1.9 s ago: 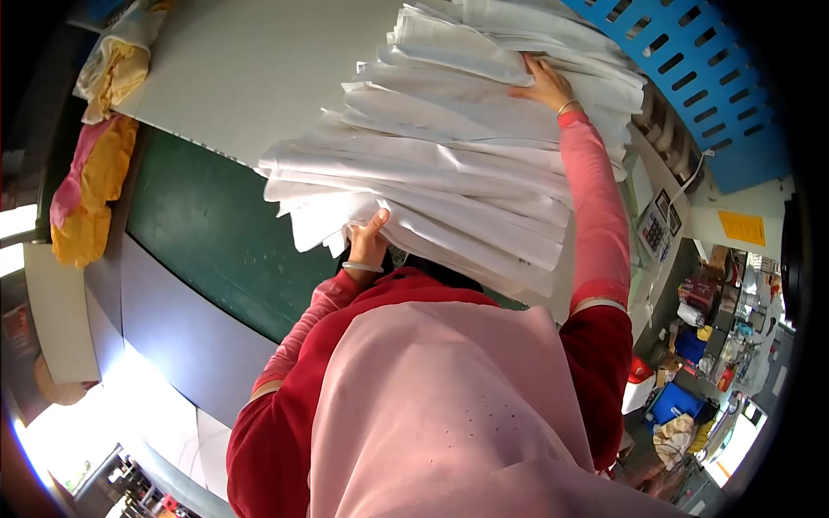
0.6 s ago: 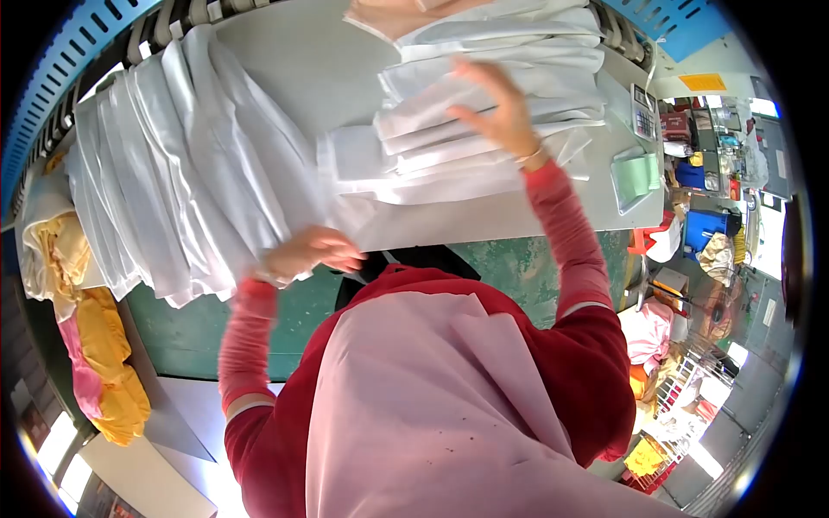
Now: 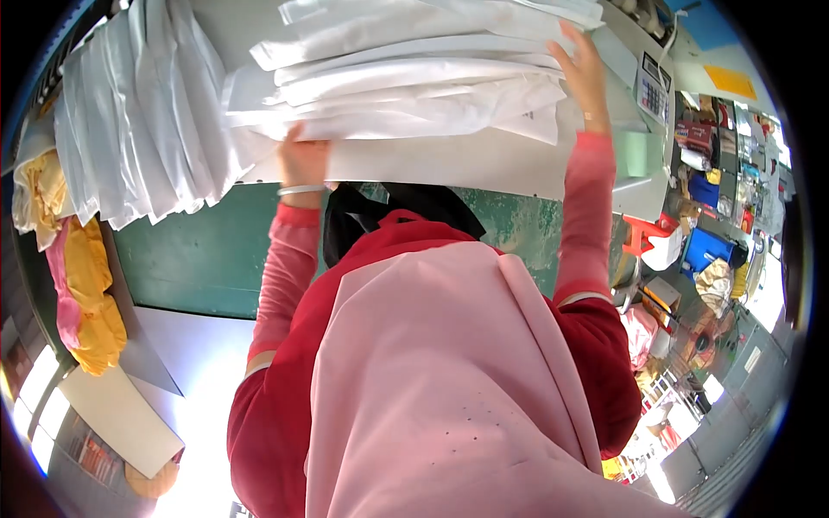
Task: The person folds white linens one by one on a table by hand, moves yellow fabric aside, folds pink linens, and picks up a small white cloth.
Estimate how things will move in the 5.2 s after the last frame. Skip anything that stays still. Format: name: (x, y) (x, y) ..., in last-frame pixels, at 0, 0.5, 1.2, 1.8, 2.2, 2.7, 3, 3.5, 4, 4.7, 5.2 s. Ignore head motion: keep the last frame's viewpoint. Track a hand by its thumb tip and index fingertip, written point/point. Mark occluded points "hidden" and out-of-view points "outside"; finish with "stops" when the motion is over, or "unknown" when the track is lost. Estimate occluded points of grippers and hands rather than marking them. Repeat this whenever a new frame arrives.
white pillowcase with gold logo: (408, 119) (431, 113) (501, 155) (488, 157) (492, 165) (492, 165) (492, 165) (492, 165) hidden hidden hidden
white pillowcase: hidden hidden (454, 65) (454, 65) (459, 78) (463, 62) (497, 67) (517, 84) (465, 152) (472, 144) (463, 153)
left hand: (297, 125)/(308, 120) (231, 55)/(247, 35) (375, 126)/(379, 101) (304, 117)/(294, 126) (281, 83)/(282, 78) (303, 87)/(273, 65) (285, 107)/(272, 85) (263, 109)/(257, 110) (387, 221)/(374, 190) (387, 116)/(370, 89) (351, 206)/(361, 201)
right hand: (548, 45)/(563, 25) (581, 134)/(577, 131) (615, 172)/(626, 162) (596, 108)/(598, 105) (589, 80)/(595, 83) (639, 28)/(639, 37) (663, 97)/(660, 97) (665, 110)/(665, 110) (603, 174)/(610, 162) (551, 116)/(564, 90) (599, 155)/(609, 152)

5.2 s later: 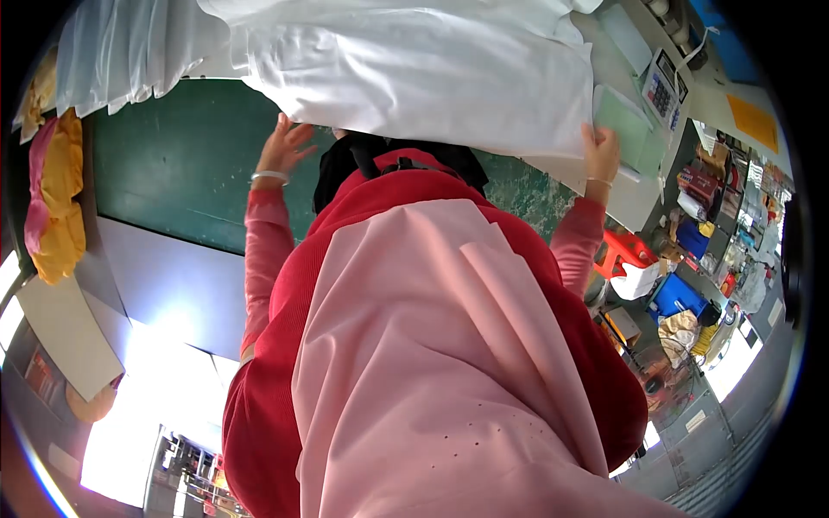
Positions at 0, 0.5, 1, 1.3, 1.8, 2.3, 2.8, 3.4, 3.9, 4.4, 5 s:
white pillowcase: (421, 84) (426, 84) (483, 91) (504, 91) (496, 91) (495, 96) (481, 95) (483, 92) (483, 92) hidden hidden
white pillowcase: (313, 5) (313, 5) (313, 5) (313, 5) (313, 5) (313, 5) outside outside (545, 85) (515, 105) (492, 92)
left hand: (283, 114)/(300, 115) (282, 114)/(286, 96) (268, 121)/(272, 87) (343, 84)/(338, 73) (356, 114)/(351, 118) (361, 120)/(357, 87) (256, 59)/(244, 69) (168, 13)/(165, 15) (296, 79)/(276, 40) (347, 135)/(334, 106) (346, 88)/(344, 80)
right hand: (583, 127)/(596, 130) (585, 144)/(584, 146) (668, 160)/(674, 145) (651, 172)/(650, 167) (630, 162)/(628, 167) (635, 168)/(636, 172) (620, 80)/(624, 78) (639, 1)/(636, 2) (699, 153)/(706, 144) (632, 161)/(638, 160) (628, 151)/(627, 146)

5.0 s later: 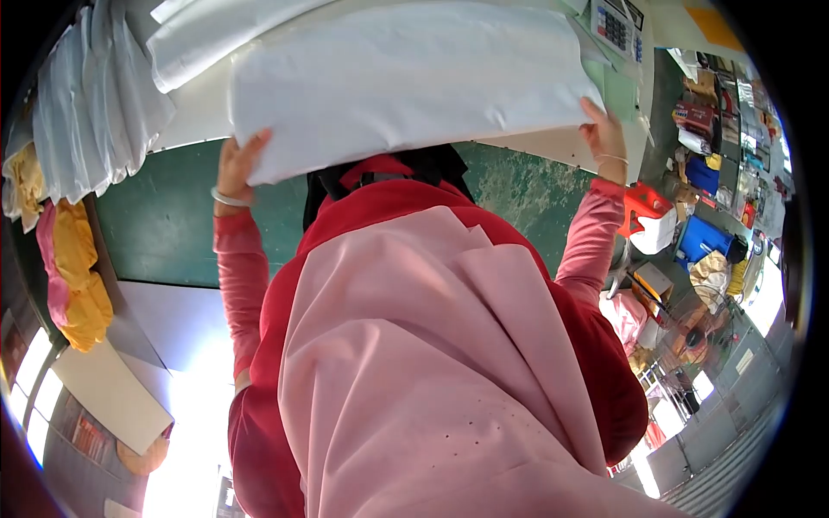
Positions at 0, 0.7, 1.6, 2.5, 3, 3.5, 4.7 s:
white pillowcase: (408, 84) (359, 62) hidden hidden hidden hidden hidden
white pillowcase: (240, 23) outside (363, 64) (351, 65) (351, 65) hidden hidden
white pillowcase: hidden hidden outside outside outside (363, 69) (352, 68)
left hand: (265, 131)/(269, 122) (160, 42)/(147, 28) (212, 172)/(218, 170) (208, 35)/(199, 30) (97, 52)/(92, 49) (211, 182)/(220, 167) (117, 81)/(126, 75)
right hand: (586, 97)/(587, 92) outside (566, 98)/(550, 82) outside outside (563, 103)/(554, 92) outside

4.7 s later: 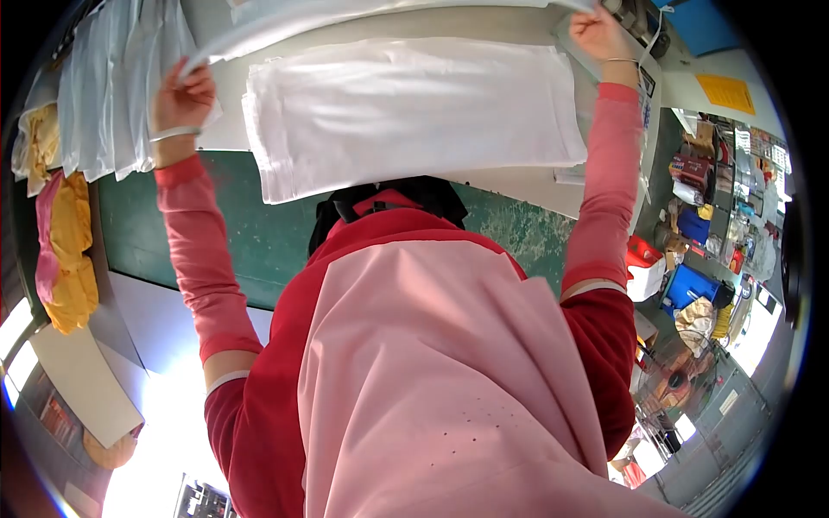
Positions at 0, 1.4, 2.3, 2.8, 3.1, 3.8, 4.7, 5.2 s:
white pillowcase: (376, 5) (416, 118) (405, 114) (405, 114) hidden hidden hidden hidden
white pillowcase: hidden (271, 46) (367, 15) (428, 90) (421, 112) (397, 108) (412, 76) (392, 85)
left hand: (183, 63)/(194, 60) (384, 124)/(375, 82) (200, 42)/(195, 31) (229, 172)/(226, 178) (247, 166)/(251, 167) (271, 158)/(251, 155) (290, 125)/(286, 128) (196, 181)/(196, 178)
right hand: (594, 5)/(598, 15) (462, 120)/(470, 77) (535, 18)/(533, 8) (609, 142)/(604, 129) (587, 141)/(579, 124) (584, 138)/(604, 137) (569, 140)/(570, 148) (368, 102)/(397, 60)

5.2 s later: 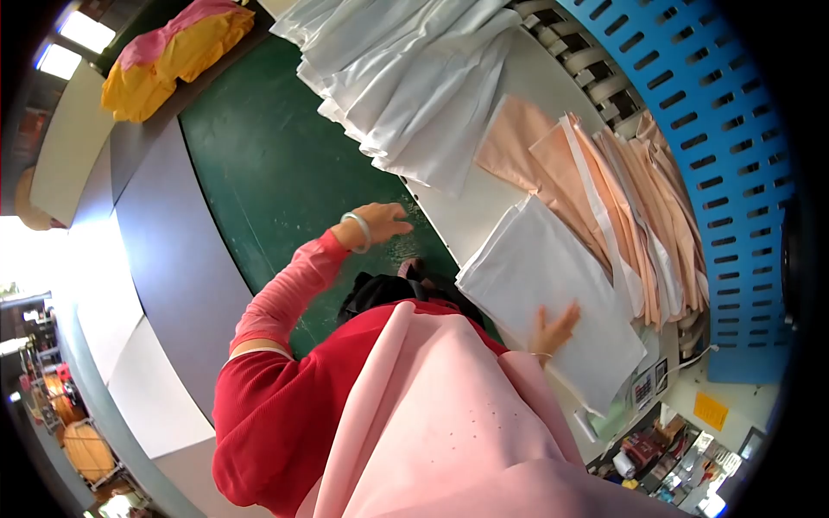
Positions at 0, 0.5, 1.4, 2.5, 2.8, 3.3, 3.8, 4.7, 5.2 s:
white pillowcase: (551, 298) (569, 292) (569, 292) hidden hidden hidden hidden hidden hidden
cream and yellow fabric bundle: outside outside outside outside outside outside (165, 12) (182, 4) (182, 4)
left hand: (409, 228)/(400, 217) (308, 208)/(305, 203) (222, 70)/(225, 69) outside outside outside (133, 40)/(131, 43) outside outside
right hand: (541, 305)/(576, 300) (491, 190)/(527, 172) (397, 18)/(432, 10) outside outside outside outside outside outside

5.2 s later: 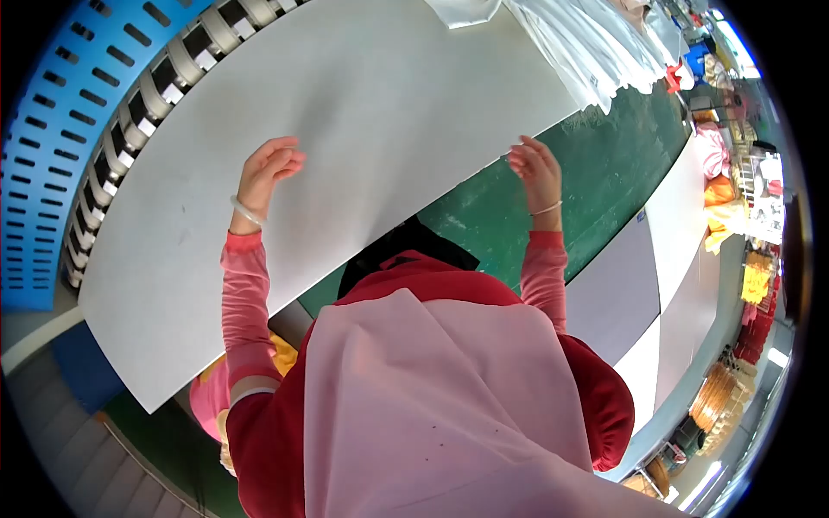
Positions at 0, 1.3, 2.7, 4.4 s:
white pillowcase: (518, 19) (540, 12) (483, 82) (469, 86)
left hand: (285, 153)/(296, 143) outside (335, 94)/(319, 100) (330, 67)/(310, 65)
right hand: (530, 149)/(522, 139) (642, 70)/(637, 67) (573, 88)/(575, 91) (549, 92)/(557, 82)

